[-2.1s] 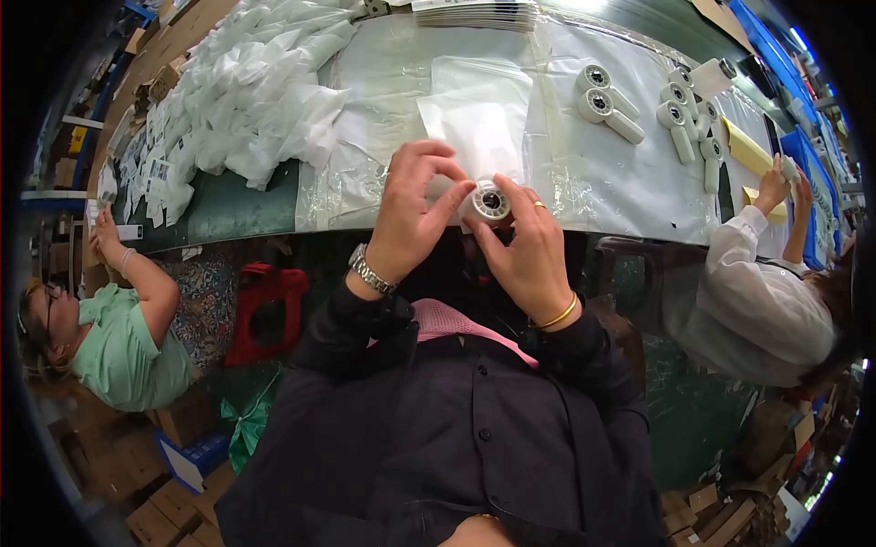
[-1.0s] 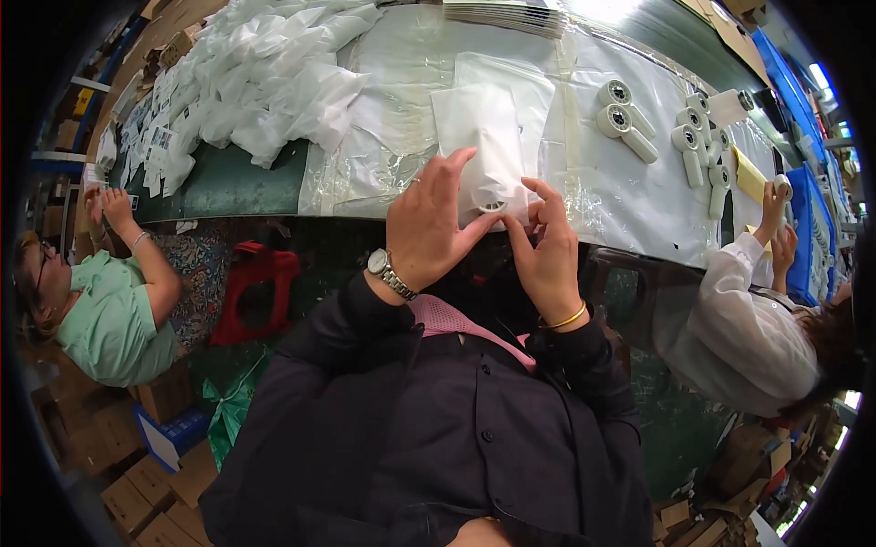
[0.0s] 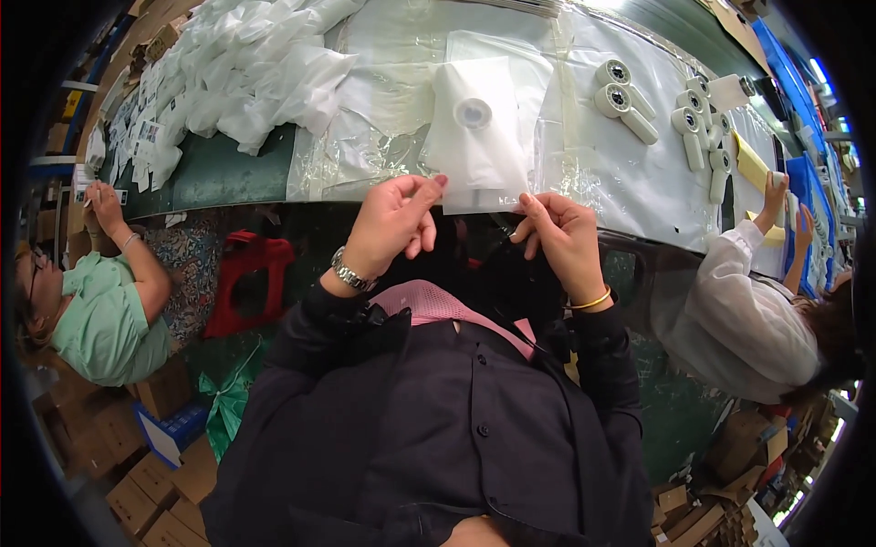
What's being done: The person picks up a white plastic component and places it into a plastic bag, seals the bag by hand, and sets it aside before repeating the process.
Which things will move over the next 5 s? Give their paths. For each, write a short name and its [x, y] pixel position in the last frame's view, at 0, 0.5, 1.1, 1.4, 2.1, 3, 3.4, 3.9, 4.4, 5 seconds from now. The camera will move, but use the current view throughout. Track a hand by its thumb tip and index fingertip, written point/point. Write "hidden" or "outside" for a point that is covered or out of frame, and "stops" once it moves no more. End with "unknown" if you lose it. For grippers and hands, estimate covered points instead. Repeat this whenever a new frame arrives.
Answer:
white plastic handheld fan: [468, 101] [467, 106] [470, 109] [467, 110] [470, 114] [462, 124] [458, 127] stops
frosted plastic bag: [480, 134] [475, 139] [476, 135] [473, 138] [471, 142] [466, 152] [455, 159] [459, 158] [467, 141] [469, 135]
left hand: [444, 190]/[443, 196] [437, 185]/[440, 203] [439, 188]/[444, 208] [435, 188]/[438, 207] [439, 184]/[441, 201] [434, 185]/[435, 202] [399, 207]/[400, 215] [404, 187]/[437, 172] [426, 182]/[431, 178] [434, 140]/[423, 151]
right hand: [521, 196]/[514, 212] [474, 211]/[482, 204] [447, 213]/[455, 204] [449, 226]/[460, 216] [451, 226]/[458, 215] [484, 239]/[496, 238] [606, 231]/[611, 231] [507, 208]/[489, 194] [498, 190]/[501, 185] [501, 152]/[503, 152]

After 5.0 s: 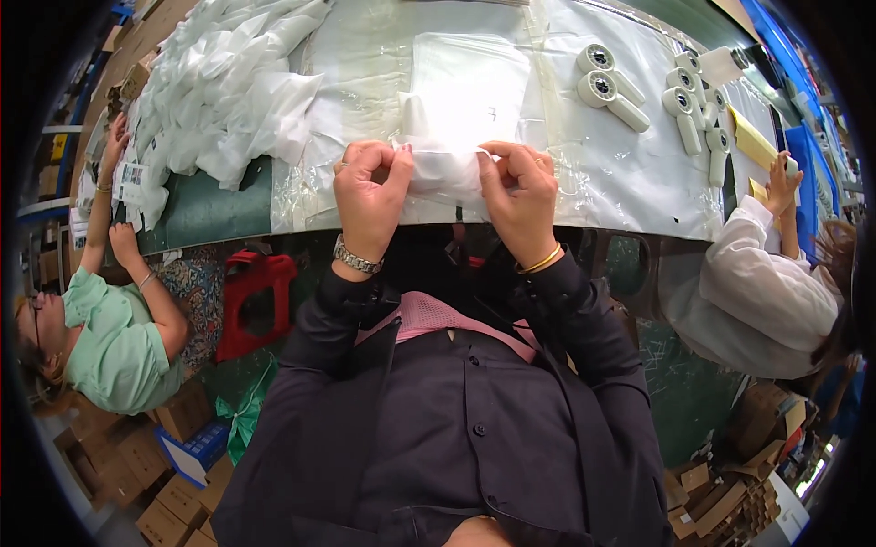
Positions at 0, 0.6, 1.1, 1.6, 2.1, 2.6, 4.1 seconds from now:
white plastic handheld fan: [431, 141] [414, 144] [436, 137] [260, 148] [198, 213] [201, 72] hidden
frosted plastic bag: [445, 144] [422, 136] [441, 134] [258, 141] [196, 210] [201, 66] hidden
left hand: [409, 152]/[400, 165] [384, 141]/[371, 146] [422, 150]/[392, 116] [245, 173]/[246, 151] [203, 220]/[184, 226] [209, 64]/[193, 67] [457, 194]/[462, 168]
right hand: [481, 157]/[482, 157] [460, 149]/[471, 152] [475, 146]/[485, 132] [484, 152]/[482, 140] [519, 160]/[516, 152] [524, 163]/[526, 154] [568, 93]/[601, 107]

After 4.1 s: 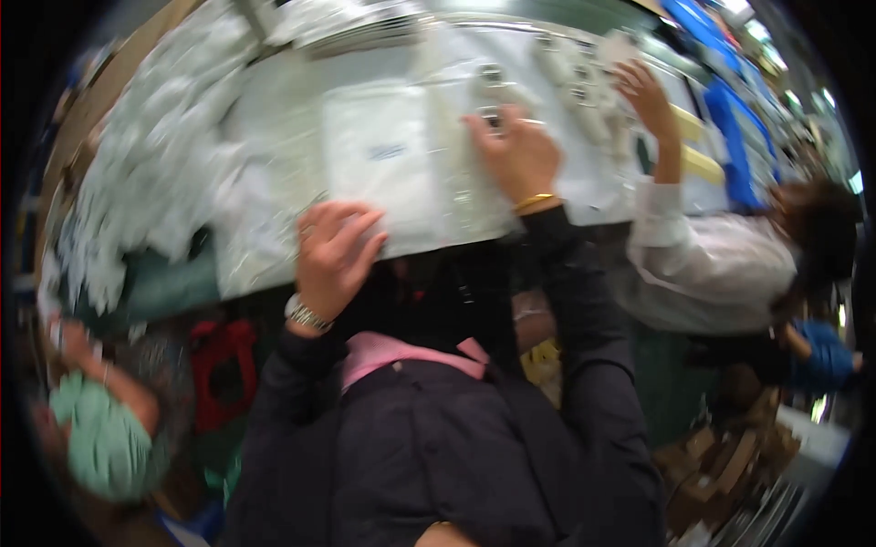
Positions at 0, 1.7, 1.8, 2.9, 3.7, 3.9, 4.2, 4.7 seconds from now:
white plastic handheld fan: [501, 123] [414, 218] [413, 219] [410, 250] [409, 216] [408, 214] [410, 208] [378, 143]
left hand: [378, 236]/[377, 212] [379, 216]/[370, 214] [379, 217]/[371, 214] [380, 207]/[372, 205] [390, 227]/[388, 221] [388, 229]/[386, 225] [400, 240]/[392, 218] [375, 199]/[359, 156]
right hand: [466, 119]/[501, 124] [415, 258]/[442, 214] [416, 258]/[442, 214] [416, 287]/[432, 245] [404, 256]/[422, 198] [420, 252]/[435, 191] [440, 224]/[450, 201] [430, 229]/[446, 226]

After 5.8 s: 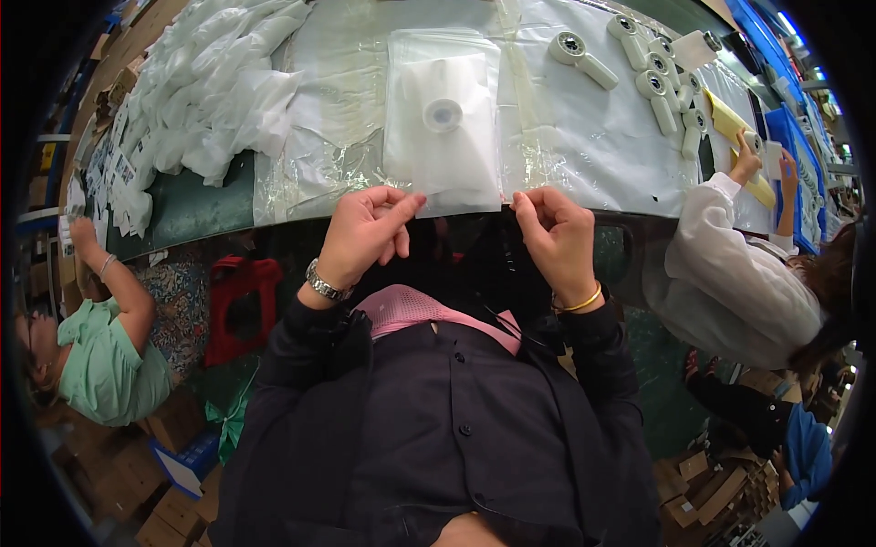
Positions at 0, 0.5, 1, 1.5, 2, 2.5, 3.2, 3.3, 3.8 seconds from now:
white plastic handheld fan: [442, 104] [445, 102] [446, 106] [446, 106] [440, 103] [427, 115] stops
frosted plastic bag: [449, 137] [449, 136] [449, 137] [449, 137] [442, 132] [435, 152] [436, 149] [435, 149] [436, 127]
left hand: [417, 196]/[414, 213] [416, 190]/[419, 206] [415, 190]/[419, 206] [416, 188]/[421, 208] [411, 189]/[415, 203] [370, 209]/[373, 208] [384, 202]/[405, 185] [383, 198]/[402, 184] [394, 150]/[392, 152]
right hand: [514, 196]/[514, 201] [431, 207]/[437, 195] [431, 217]/[435, 208] [425, 213]/[436, 199] [464, 205]/[472, 199] [589, 205]/[592, 199] [490, 194]/[465, 182] [486, 195]/[464, 185] [470, 157]/[472, 157]

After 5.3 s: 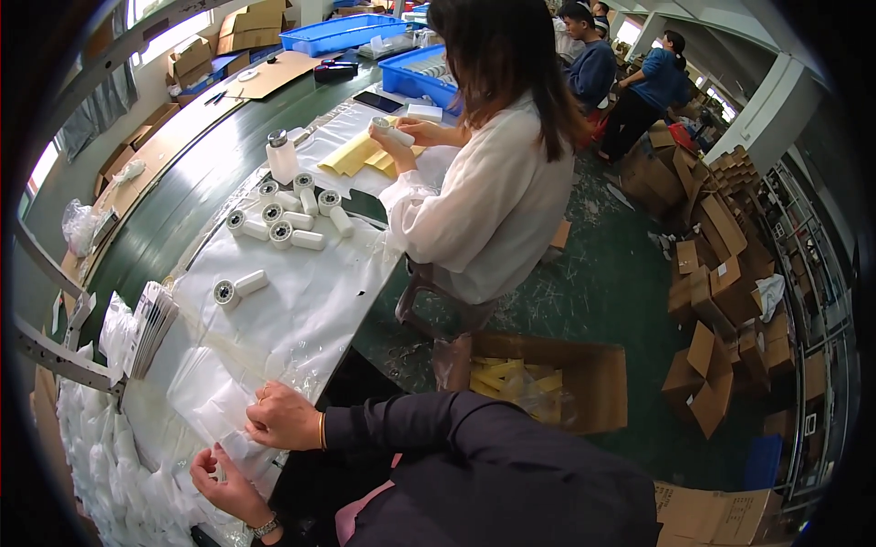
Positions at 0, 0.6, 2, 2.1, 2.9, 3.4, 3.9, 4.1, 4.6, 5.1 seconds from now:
white plastic handheld fan: [230, 431] [234, 431] [108, 494] hidden hidden hidden hidden hidden hidden hidden
white plastic handheld fan: [239, 289] [239, 289] [239, 289] [239, 289] [236, 291] [243, 313] [257, 326] [256, 331] [256, 373] [283, 400]
frosted plastic bag: [227, 424] [231, 424] [103, 486] hidden hidden hidden hidden hidden hidden hidden
left hand: [217, 446]/[214, 454] [241, 440]/[220, 438] [112, 488]/[100, 497] [104, 488]/[95, 499] [265, 468]/[251, 451] [274, 465]/[252, 448] [282, 465]/[255, 446] [282, 465]/[254, 446] [279, 463]/[253, 444] [255, 454]/[233, 441]
right hand: [253, 426]/[267, 424] [251, 419]/[251, 411] [264, 407]/[264, 405] [260, 411]/[259, 409] [222, 305]/[239, 269] [233, 346]/[250, 314] [268, 354]/[256, 325] [274, 362]/[254, 328] [288, 410]/[256, 376] [308, 425]/[281, 391]

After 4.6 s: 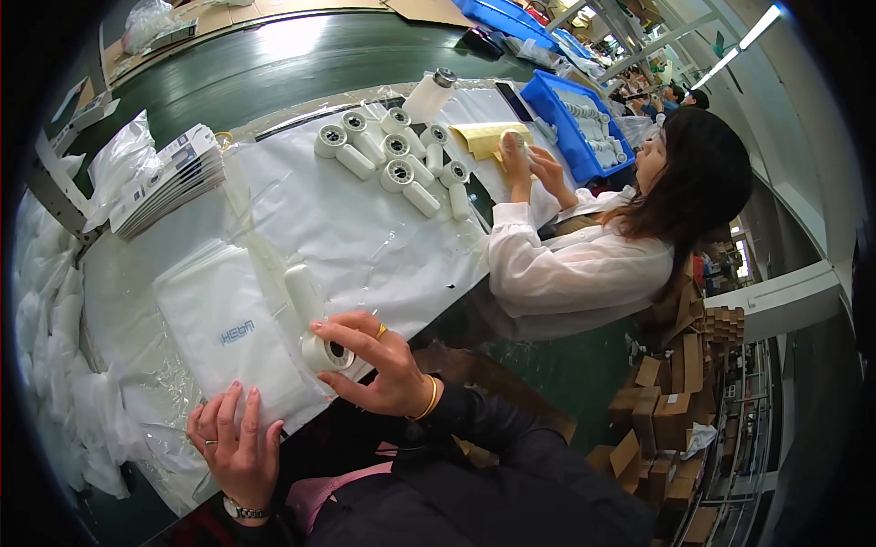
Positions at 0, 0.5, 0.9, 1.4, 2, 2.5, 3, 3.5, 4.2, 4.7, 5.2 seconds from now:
white plastic handheld fan: [316, 324] [336, 372] [297, 401] [306, 396] [303, 434] [287, 408] [291, 391] [264, 370] [244, 355] [247, 350] [248, 362]
frosted plastic bag: [237, 339] [237, 339] [237, 339] [239, 351] [255, 351] [255, 360] [257, 359] [263, 346] [268, 353] [273, 358] [274, 365]
left hand: [272, 424]/[250, 393] [250, 407]/[231, 385] [258, 410]/[249, 398] [266, 388]/[254, 386] [259, 385]/[249, 384] [274, 401]/[266, 399] [293, 408]/[269, 399] [278, 385]/[246, 359] [281, 420]/[243, 389] [274, 431]/[275, 427] [274, 424]/[285, 429]
right hand: [326, 377]/[314, 328] [348, 404]/[338, 358] [317, 421]/[298, 381] [322, 416]/[305, 380] [320, 446]/[296, 419] [298, 427]/[282, 367] [322, 398]/[315, 340] [315, 385]/[305, 354] [333, 374]/[325, 351] [344, 388]/[336, 367] [314, 426]/[308, 419]

